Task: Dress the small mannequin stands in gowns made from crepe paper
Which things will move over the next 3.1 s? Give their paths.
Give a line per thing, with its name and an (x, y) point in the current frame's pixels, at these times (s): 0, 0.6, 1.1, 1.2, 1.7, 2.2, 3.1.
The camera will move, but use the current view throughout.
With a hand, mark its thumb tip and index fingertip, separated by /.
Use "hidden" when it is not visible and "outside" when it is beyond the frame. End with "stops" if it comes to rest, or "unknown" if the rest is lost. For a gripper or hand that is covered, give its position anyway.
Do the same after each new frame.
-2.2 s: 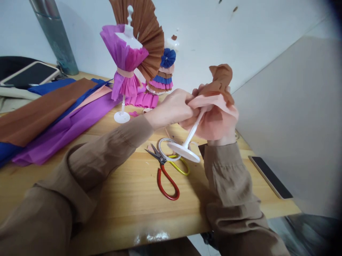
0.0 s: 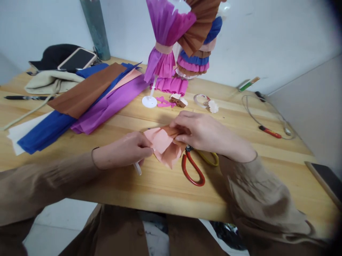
small mannequin in brown and peach crepe paper gown: (170, 138) (173, 134) (176, 133) (177, 134) (175, 133) (176, 133) (176, 136)
left hand: (154, 153)/(140, 164) (159, 141)/(154, 138) (173, 139)/(165, 140) (170, 144)/(166, 143) (169, 147)/(168, 147) (166, 146)/(168, 150) (167, 149)/(168, 157)
right hand: (179, 134)/(174, 132) (177, 124)/(180, 129) (179, 124)/(179, 126) (180, 125)/(179, 125) (178, 123)/(181, 123) (177, 123)/(180, 122) (175, 123)/(174, 125)

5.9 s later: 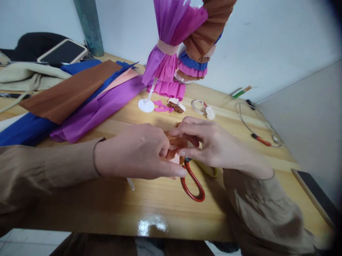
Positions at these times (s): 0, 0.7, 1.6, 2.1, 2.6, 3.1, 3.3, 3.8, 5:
small mannequin in brown and peach crepe paper gown: (174, 146) (169, 147) (167, 146) (170, 151) (167, 146) (167, 148) (171, 147) (204, 120) (214, 89)
left hand: (177, 164)/(154, 166) (156, 149)/(154, 156) (157, 141)/(154, 146) (171, 139)/(156, 147) (147, 132)/(140, 136) (145, 161)/(132, 166) (142, 161)/(135, 169) (159, 143)/(152, 152) (174, 124)/(166, 133)
right hand: (179, 148)/(167, 139) (182, 139)/(178, 140) (181, 139)/(181, 143) (182, 138)/(182, 144) (180, 129)/(173, 128) (177, 134)/(163, 130) (188, 124)/(174, 122) (271, 110)/(256, 88) (277, 105)/(259, 116)

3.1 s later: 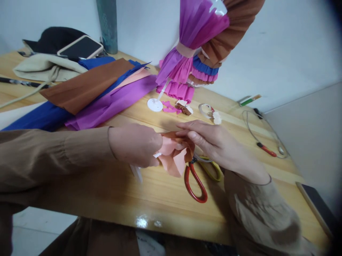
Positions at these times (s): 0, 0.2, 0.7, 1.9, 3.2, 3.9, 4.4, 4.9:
small mannequin in brown and peach crepe paper gown: (175, 146) (180, 145) (217, 122) (228, 93) (257, 76) (298, 95) (341, 90) (319, 93)
left hand: (152, 158)/(140, 160) (149, 156)/(143, 164) (168, 141)/(159, 149) (184, 124)/(175, 132) (208, 115)/(197, 121) (214, 141)/(204, 137) (251, 133)/(216, 141) (228, 109)/(203, 126)
right hand: (187, 134)/(173, 129) (199, 124)/(185, 122) (288, 116)/(276, 93) (295, 111)/(275, 121) (335, 88)/(312, 103) outside unknown

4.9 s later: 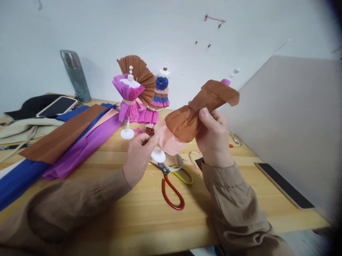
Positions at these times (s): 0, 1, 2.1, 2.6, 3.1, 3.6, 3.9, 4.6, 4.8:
small mannequin in brown and peach crepe paper gown: (189, 119) (184, 121) (189, 122) (187, 124) (193, 118) (173, 143) (159, 145) (144, 132) (142, 130)
left hand: (161, 133)/(153, 147) (158, 131)/(160, 133) (153, 129)/(156, 130) (157, 133)/(160, 133) (154, 129)/(156, 134) (182, 142)/(181, 121) (179, 144)/(178, 126) (156, 129)/(159, 115) (158, 126)/(158, 117)
right hand: (200, 108)/(195, 109) (195, 113)/(189, 110) (204, 115)/(195, 110) (201, 118)/(194, 113) (208, 109)/(199, 105) (183, 139)/(165, 133) (175, 135)/(155, 134) (161, 139)/(167, 146) (160, 138)/(169, 141)

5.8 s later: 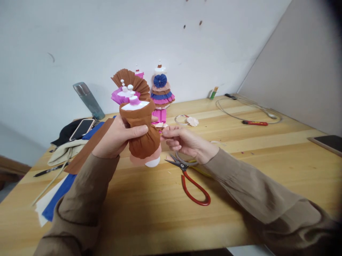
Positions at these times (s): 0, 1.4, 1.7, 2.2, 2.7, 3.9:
small mannequin in brown and peach crepe paper gown: (142, 133) (143, 134) (143, 136) (143, 140) (157, 129) (196, 101)
left hand: (150, 129)/(150, 115) (151, 123)/(154, 117) (152, 127)/(155, 119) (156, 130)/(161, 117) (147, 121)/(145, 130) (170, 160)/(156, 168)
right hand: (162, 137)/(167, 135) (163, 140)/(161, 139) (158, 140)/(157, 141) (148, 129)/(143, 118) (162, 113)/(159, 106) (206, 80)/(196, 73)

